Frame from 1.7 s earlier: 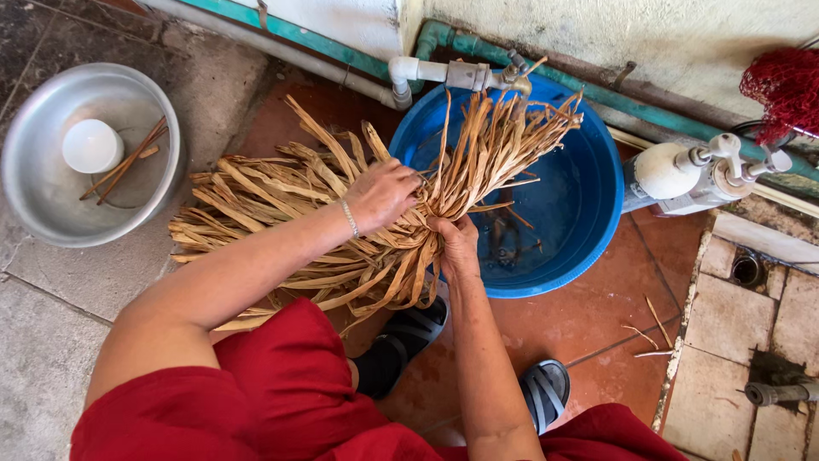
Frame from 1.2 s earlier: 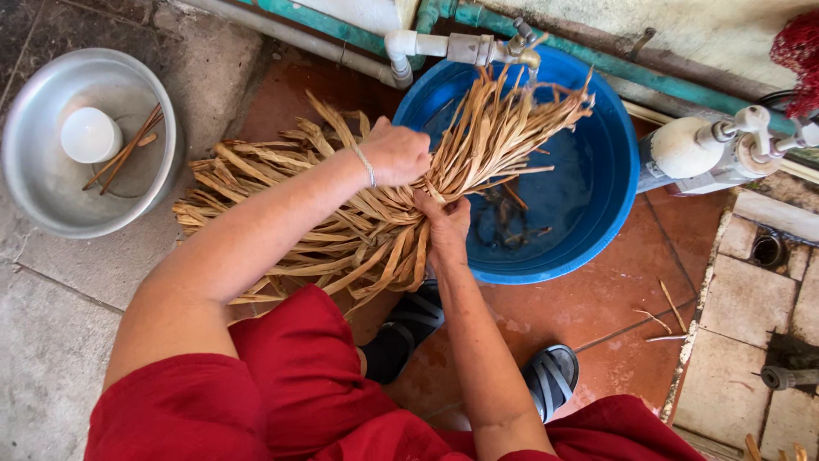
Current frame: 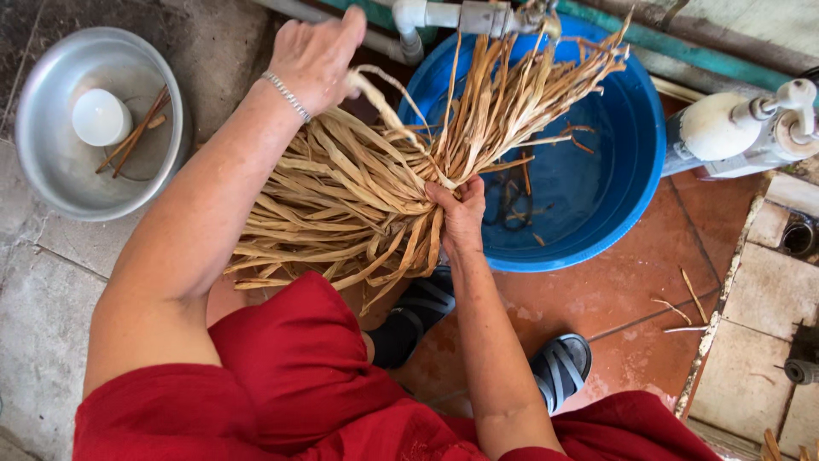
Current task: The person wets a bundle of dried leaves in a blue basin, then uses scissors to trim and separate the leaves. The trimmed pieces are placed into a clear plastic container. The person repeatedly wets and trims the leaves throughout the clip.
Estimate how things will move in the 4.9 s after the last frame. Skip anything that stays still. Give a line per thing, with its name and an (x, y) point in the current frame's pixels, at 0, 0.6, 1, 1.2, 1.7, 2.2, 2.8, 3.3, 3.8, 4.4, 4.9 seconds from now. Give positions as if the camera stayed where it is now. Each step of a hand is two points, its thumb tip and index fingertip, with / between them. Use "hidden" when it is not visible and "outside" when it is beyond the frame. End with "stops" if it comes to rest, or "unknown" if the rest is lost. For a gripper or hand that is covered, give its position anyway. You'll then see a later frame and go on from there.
bundle of dried leaves: (390, 186) (386, 180) (382, 174) (385, 169) (381, 176) (384, 171) stops
long dried leaf strand: (384, 109) (343, 124) (385, 63) (395, 46) (423, 57) (404, 109) (413, 111) (423, 35) (429, 124) (401, 102) (401, 102)
left hand: (345, 73)/(347, 46) (341, 100)/(311, 129) (370, 36)/(381, 86) outside/(372, 34) (409, 89)/(419, 84) (386, 92)/(383, 87) (431, 87)/(427, 111) outside/(401, 6) (423, 125)/(448, 93) (387, 103)/(382, 101) (377, 80)/(377, 92)
right hand: (430, 185)/(455, 167) (465, 167)/(480, 172) (424, 118)/(428, 114) (443, 112)/(439, 110) (462, 103)/(453, 105) (442, 133)/(445, 109) (453, 119)/(446, 93) (448, 121)/(452, 112) (439, 142)/(435, 131) (437, 137)/(439, 131) (431, 131)/(432, 124)

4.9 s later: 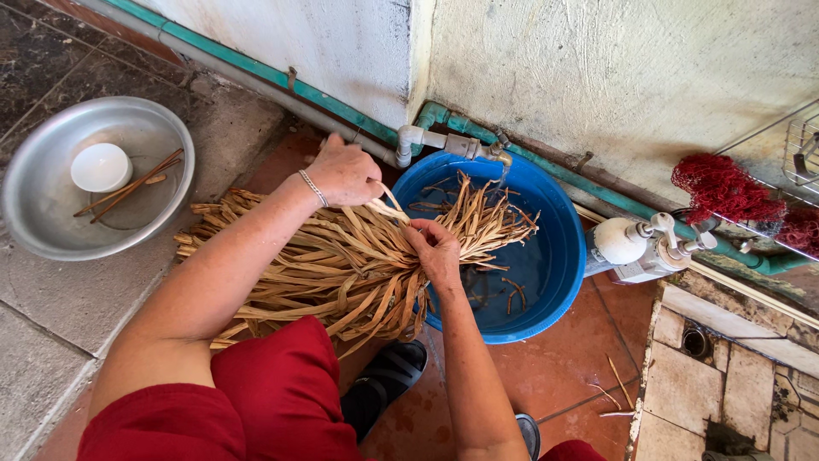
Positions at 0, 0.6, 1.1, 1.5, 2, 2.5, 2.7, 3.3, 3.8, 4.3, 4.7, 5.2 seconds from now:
bundle of dried leaves: (361, 254) (362, 253) (361, 253) (361, 254) (362, 254) (362, 255) (362, 255) (362, 255) (362, 255) (355, 245) (354, 228) (352, 233)
long dried leaf strand: (386, 205) (354, 172) (398, 187) (387, 174) (366, 197) (453, 189) (422, 179) (398, 203) (440, 208) (550, 316) (539, 306) (501, 336)
left hand: (372, 187)/(369, 195) (317, 158)/(311, 163) (379, 158)/(375, 164) (375, 112)/(362, 117) (314, 157)/(303, 163) (412, 233)/(412, 206) (433, 213)/(423, 212) (368, 143)/(370, 151) (375, 166)/(356, 197) (416, 298)/(448, 229) (373, 234)/(408, 189) (432, 301)/(460, 271)
right hand: (407, 230)/(408, 224) (429, 223)/(421, 230) (417, 217)/(414, 218) (402, 245)/(403, 237) (460, 221)/(450, 219) (439, 208)/(438, 195) (430, 207)/(427, 191) (446, 226)/(447, 222) (541, 256)/(531, 258) (680, 328)/(687, 321) (694, 351)/(694, 347) (584, 278)/(588, 266)

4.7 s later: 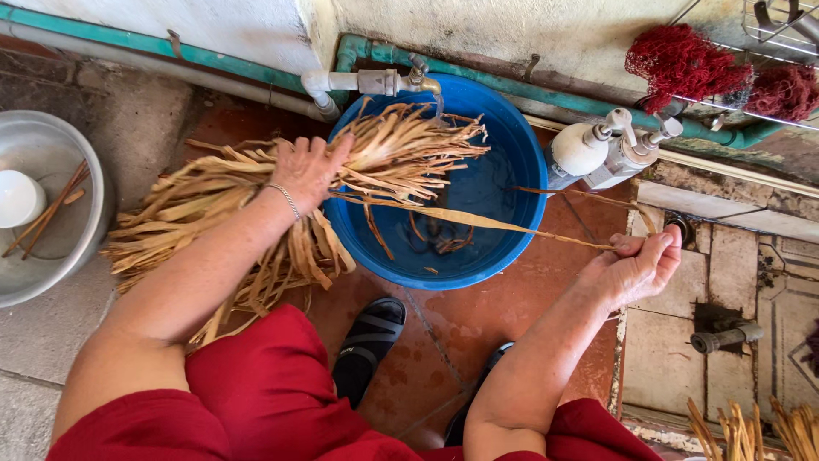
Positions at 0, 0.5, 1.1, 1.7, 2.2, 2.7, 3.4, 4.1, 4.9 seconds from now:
long dried leaf strand: (512, 227) (476, 266) (483, 207) (457, 199) (478, 133) (360, 127) (410, 197) (342, 151) (357, 141)
large black scissors: (442, 233) (442, 233) (442, 233) (442, 233) hidden hidden hidden (454, 208) (515, 234)
left hand: (326, 193)/(349, 136) (403, 248)/(424, 210) (368, 263)/(363, 263) (445, 217)/(452, 221) (474, 145)/(486, 135) (277, 2)/(290, 14) (412, 196)/(412, 190) (402, 203)/(404, 208) (446, 145)/(449, 147)
right hand: (669, 236)/(669, 231) (549, 188)/(550, 174) (423, 236)/(441, 220) (527, 202)/(528, 199) (414, 196)/(410, 187) (426, 211)/(427, 205) (427, 209)/(446, 181) (449, 223)/(459, 211) (511, 255)/(519, 228)

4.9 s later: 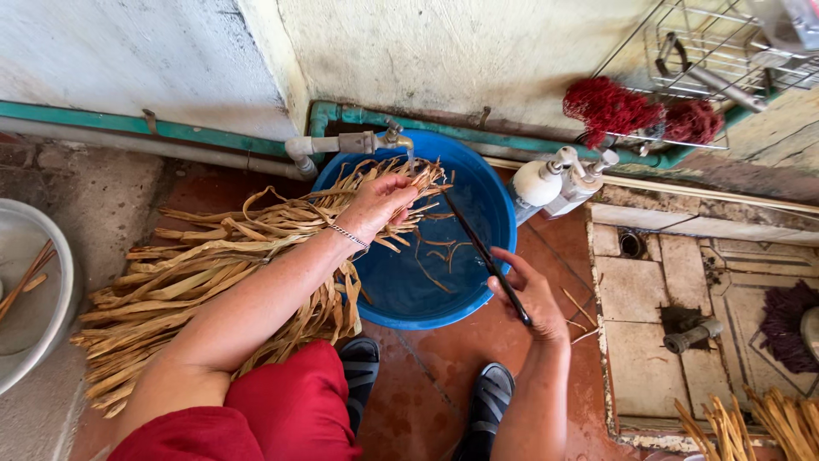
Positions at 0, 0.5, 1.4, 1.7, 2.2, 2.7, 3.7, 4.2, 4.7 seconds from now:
long dried leaf strand: (333, 195) (361, 199) (399, 234) (446, 251) (357, 243) (375, 126) (287, 219) (299, 217) outside
large black scissors: (489, 262) (456, 257) (504, 248) (563, 252) (520, 270) (408, 275) (394, 248) (422, 248) (476, 242)
left hand: (415, 190)/(418, 191) (437, 193)/(437, 194) (447, 267)/(449, 250) (394, 199)/(403, 211) (288, 115)/(304, 132) (340, 140)/(348, 134) (234, 252)/(244, 229) (227, 250)/(240, 223) outside
right hand: (488, 282)/(491, 256) (458, 251)/(453, 237) (470, 250)/(491, 232) (529, 258)/(549, 237) (493, 284)/(507, 267) (399, 292)/(402, 269) (428, 235)/(377, 246) (441, 239)/(405, 244) (478, 230)/(459, 237)

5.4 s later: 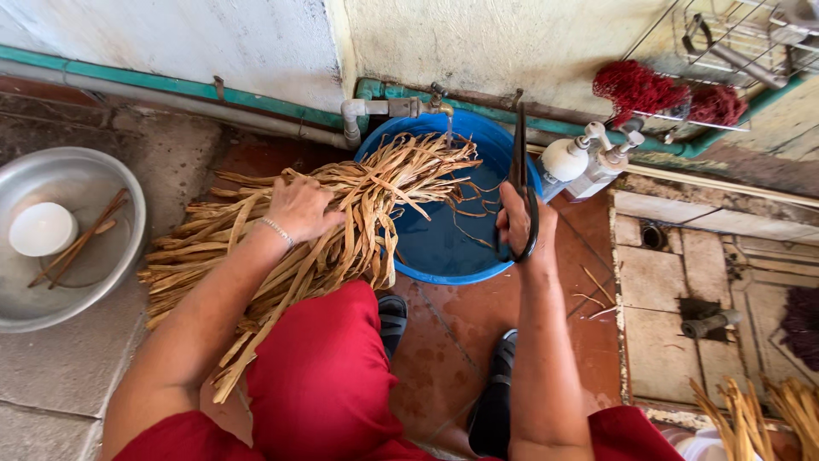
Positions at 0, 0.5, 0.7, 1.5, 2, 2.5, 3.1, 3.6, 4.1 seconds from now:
bundle of dried leaves: (317, 220) (329, 215) (320, 210) (309, 224) (307, 222) (324, 240) (322, 248) (307, 236) (315, 233)
large black scissors: (518, 190) (571, 185) (521, 230) (521, 255) (506, 255) (500, 264) (517, 264) stops
left hand: (340, 218)/(329, 203) (389, 204)/(375, 193) (404, 213)/(393, 203) (397, 283)/(402, 268) (391, 207)/(369, 167) (396, 281)/(405, 251) (423, 298)/(431, 260) (392, 242)/(393, 225) (425, 239)/(425, 226)
right hand: (506, 186)/(501, 203) (556, 198)/(576, 182) (512, 251)/(526, 230) (512, 258)/(512, 268) (499, 260)/(498, 271) (492, 272)/(493, 264) (509, 271)/(508, 274) (506, 274)/(504, 277) (518, 266)/(508, 257)

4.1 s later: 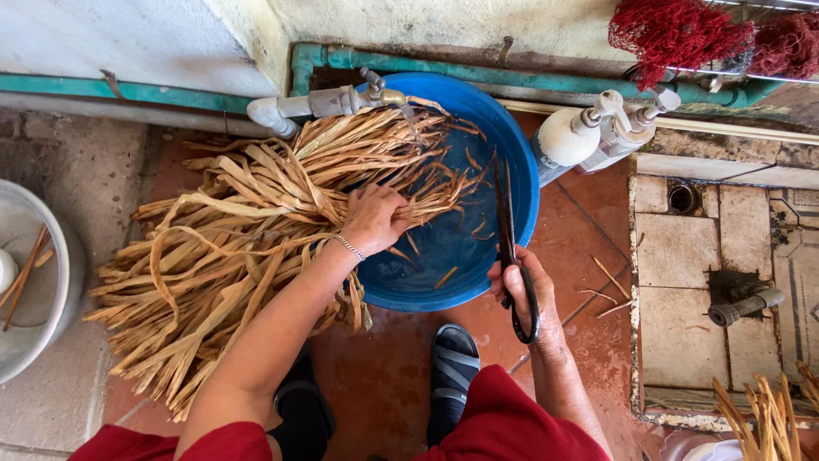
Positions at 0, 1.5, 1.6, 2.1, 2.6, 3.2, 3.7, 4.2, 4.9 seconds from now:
large black scissors: (509, 256) (460, 261) (466, 262) (463, 256) (480, 255) (456, 268) (467, 260) (461, 257) (459, 256)
left hand: (405, 225)/(405, 209) (394, 209)/(396, 203) (393, 208)/(396, 203) (391, 218)/(396, 204) (392, 210)/(392, 199) (376, 183)/(371, 182) (389, 197)/(382, 184) (395, 198)/(393, 197) (392, 203)/(397, 197)
right hand: (509, 266)/(502, 248) (455, 268)/(453, 262) (462, 266)/(456, 263) (473, 260)/(450, 250) (482, 264)/(465, 257) (452, 280)/(456, 258) (464, 266)/(454, 255) (470, 261)/(451, 248) (466, 257)/(449, 254)

